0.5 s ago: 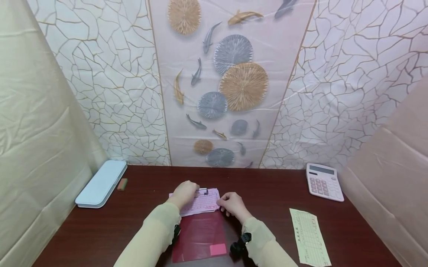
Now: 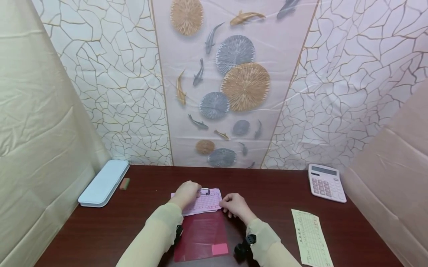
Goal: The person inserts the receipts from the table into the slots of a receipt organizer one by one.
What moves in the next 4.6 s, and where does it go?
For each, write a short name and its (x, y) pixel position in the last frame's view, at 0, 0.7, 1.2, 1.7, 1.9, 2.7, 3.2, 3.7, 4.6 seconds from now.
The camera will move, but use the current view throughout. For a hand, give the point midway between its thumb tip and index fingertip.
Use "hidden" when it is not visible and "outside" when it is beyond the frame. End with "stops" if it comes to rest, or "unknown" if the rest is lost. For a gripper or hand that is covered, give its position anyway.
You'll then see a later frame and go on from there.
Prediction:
pale yellow receipt: (312, 238) (312, 238) (312, 238) (312, 238) (312, 238) (308, 238) (305, 236) (295, 237) (271, 213)
right hand: (225, 204) (234, 201) (248, 201) (268, 201) (279, 203) (304, 210) (306, 213) (305, 215) (292, 207)

